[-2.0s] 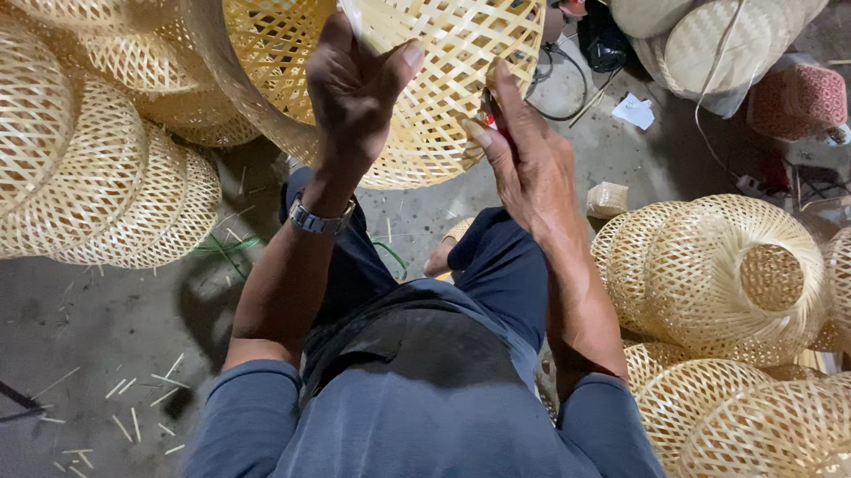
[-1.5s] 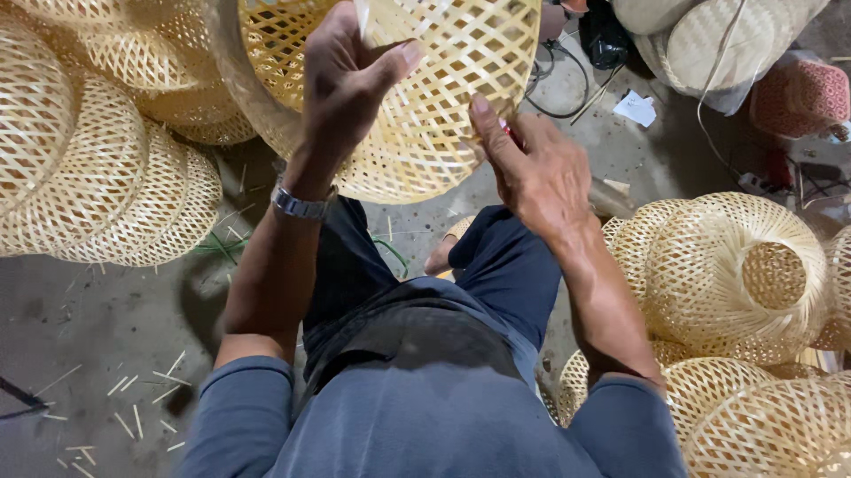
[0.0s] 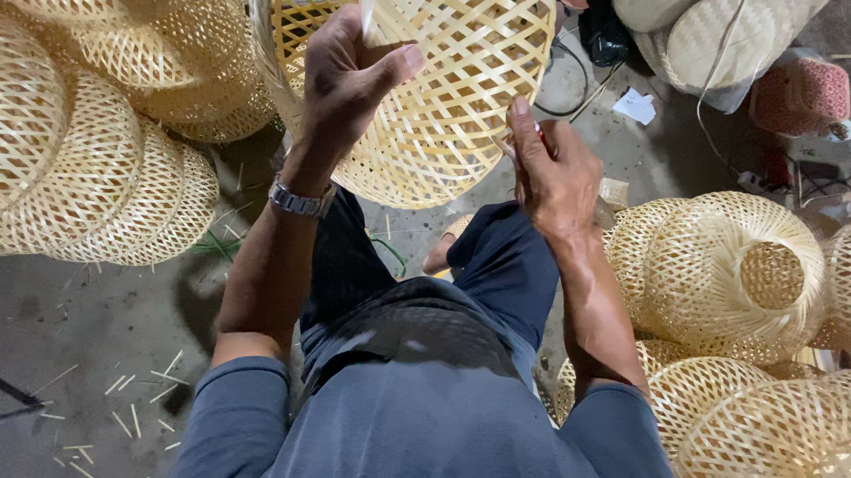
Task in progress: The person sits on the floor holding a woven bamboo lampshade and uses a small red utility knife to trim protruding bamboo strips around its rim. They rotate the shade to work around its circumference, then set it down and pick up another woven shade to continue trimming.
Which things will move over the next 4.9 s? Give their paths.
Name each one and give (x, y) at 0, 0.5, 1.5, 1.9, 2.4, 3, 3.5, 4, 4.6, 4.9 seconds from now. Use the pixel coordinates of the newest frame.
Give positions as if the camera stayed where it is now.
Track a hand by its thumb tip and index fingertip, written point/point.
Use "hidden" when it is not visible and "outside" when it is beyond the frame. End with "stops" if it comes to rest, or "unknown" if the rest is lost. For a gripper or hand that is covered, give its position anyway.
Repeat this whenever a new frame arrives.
woven bamboo lampshade: (412, 82) (422, 77) (460, 36) outside outside outside outside outside hidden hidden
small red utility knife: (539, 134) hidden hidden hidden (789, 76) outside outside outside outside hidden
left hand: (417, 54)/(396, 44) (419, 73)/(395, 47) outside outside outside outside outside outside unknown
right hand: (509, 136)/(515, 94) (585, 120)/(614, 65) (574, 121)/(607, 52) (809, 53)/outside (778, 88)/outside (818, 86)/outside outside outside outside unknown

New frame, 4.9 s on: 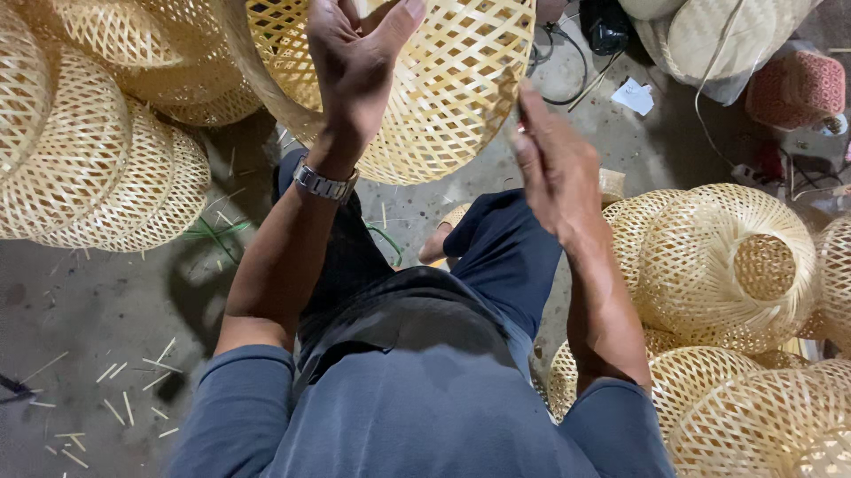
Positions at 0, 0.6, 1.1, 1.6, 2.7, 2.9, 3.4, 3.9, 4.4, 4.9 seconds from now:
woven bamboo lampshade: (396, 69) (465, 5) outside outside hidden hidden hidden hidden hidden hidden
small red utility knife: (520, 129) (611, 66) outside hidden hidden hidden hidden hidden hidden hidden
left hand: (416, 6)/(387, 2) outside outside unknown
right hand: (512, 137)/(529, 86) (575, 110)/(643, 21) outside unknown

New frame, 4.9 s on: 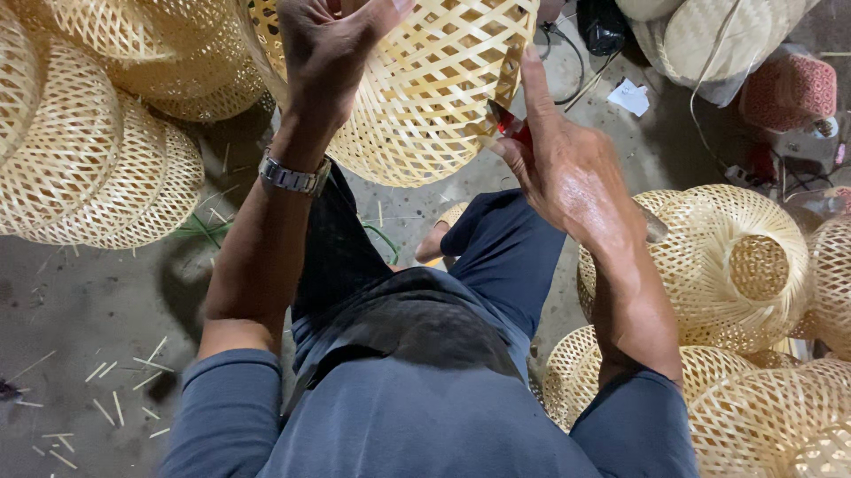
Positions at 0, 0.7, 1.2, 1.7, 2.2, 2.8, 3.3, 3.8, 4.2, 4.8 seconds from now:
woven bamboo lampshade: (399, 72) (373, 101) (353, 124) (368, 103) (374, 112) (387, 116) (387, 116) (386, 121) (390, 122) (395, 123)
small red utility knife: (507, 122) (470, 139) (444, 152) (394, 194) (475, 161) (460, 156) (460, 149) (446, 152) (449, 156) (454, 161)
left hand: (388, 2)/(371, 36) (372, 41)/(349, 77) (352, 71)/(336, 96) (366, 43)/(360, 65) (335, 60)/(335, 72) (342, 67)/(336, 80) (344, 70)/(341, 79) (342, 69)/(339, 74) (338, 78)/(345, 62) (344, 80)/(349, 62)
right hand: (493, 149)/(537, 52) (457, 153)/(438, 111) (436, 162)/(410, 134) (398, 220)/(371, 184) (467, 169)/(497, 126) (452, 166)/(475, 112) (450, 162)/(472, 103) (438, 163)/(442, 122) (479, 131)/(486, 104) (448, 168)/(467, 115)

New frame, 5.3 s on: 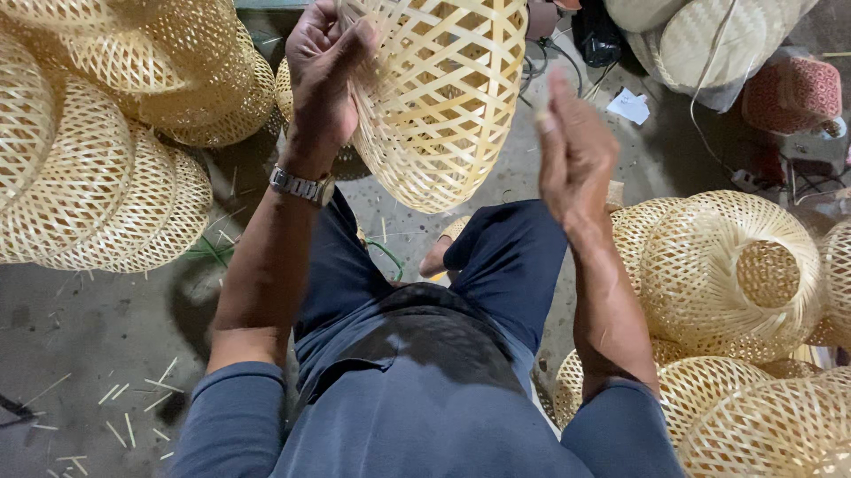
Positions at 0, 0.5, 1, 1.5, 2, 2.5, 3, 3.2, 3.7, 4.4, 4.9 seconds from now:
woven bamboo lampshade: (425, 88) (401, 80) (384, 77) (384, 87) (385, 93) (390, 89) (405, 82) (407, 81) (398, 75) (399, 80) (400, 83)
small red utility knife: (508, 146) (496, 136) (484, 126) (484, 134) (484, 142) (504, 137) (525, 132) (508, 135) (511, 130) hidden hidden
left hand: (356, 32)/(356, 18) (349, 16)/(340, 11) (363, 15)/(339, 24) (340, 23)/(326, 17) (359, 39)/(338, 38) (344, 41)/(328, 44) (340, 39)/(329, 15) (349, 47)/(327, 16) (363, 51)/(324, 25) (369, 54)/(331, 28) (302, 42)/(313, 28)
right hand: (546, 112)/(550, 77) (531, 123)/(546, 79) (473, 133)/(505, 77) (538, 112)/(553, 74) (476, 144)/(510, 83) (543, 103)/(566, 65) (521, 144)/(547, 85) (499, 144)/(540, 76) (500, 137)/(541, 65) (537, 113)/(553, 77) (521, 142)/(548, 87)

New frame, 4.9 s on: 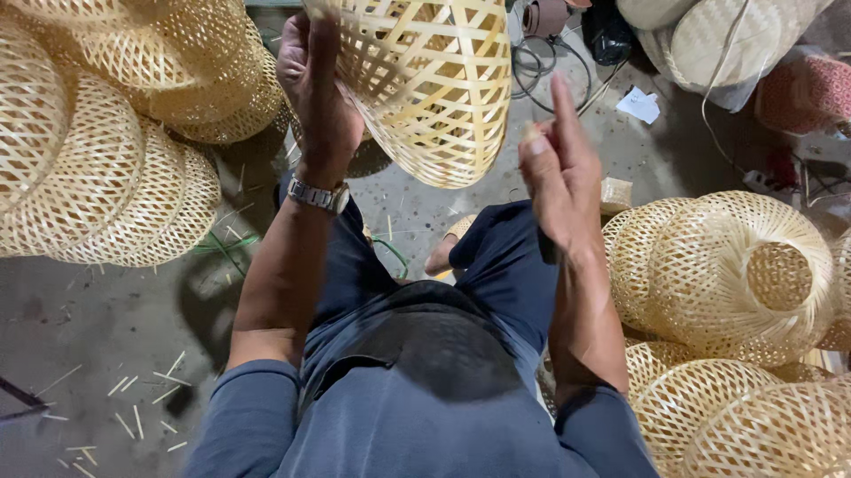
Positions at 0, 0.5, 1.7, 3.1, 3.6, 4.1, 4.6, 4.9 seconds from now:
woven bamboo lampshade: (412, 74) (421, 67) (414, 83) (425, 110) (440, 86) (454, 79) (450, 92) (447, 102)
small red utility knife: hidden (508, 127) (529, 148) (538, 151) (565, 173) (508, 227) (569, 176) (547, 154)
left hand: (316, 31)/(328, 19) (329, 32)/(327, 10) (316, 22)/(334, 1) (341, 30)/(362, 41) (331, 28)/(350, 37) (375, 10)/(389, 20) unknown
right hand: (533, 135)/(562, 78) (500, 134)/(535, 58) (482, 155)/(511, 92) (470, 164)/(509, 126) (507, 173)/(529, 141) (501, 220)/(488, 206) (512, 180)/(538, 137) (483, 171)/(513, 107)

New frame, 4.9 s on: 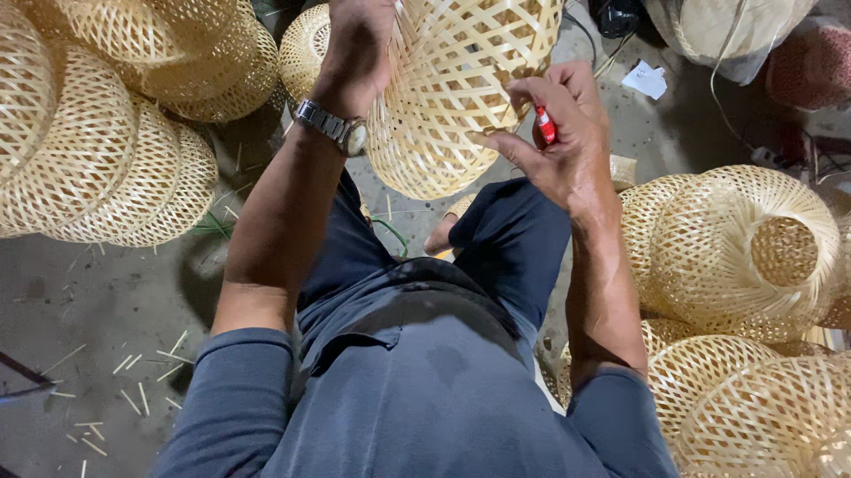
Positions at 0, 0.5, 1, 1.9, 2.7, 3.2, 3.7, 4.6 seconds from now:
woven bamboo lampshade: (452, 80) (473, 75) (480, 78) (477, 68) (462, 82) (489, 47) (465, 51) (481, 75)
small red utility knife: (544, 125) (607, 116) (576, 120) (580, 131) (741, 60) (632, 99) (593, 127) (615, 111)
right hand: (485, 142)/(513, 82) (568, 111)/(577, 87) (503, 146)/(542, 89) (550, 110)/(564, 82) (671, 59)/(662, 78) (582, 113)/(613, 26) (544, 111)/(579, 54) (585, 128)/(582, 69)

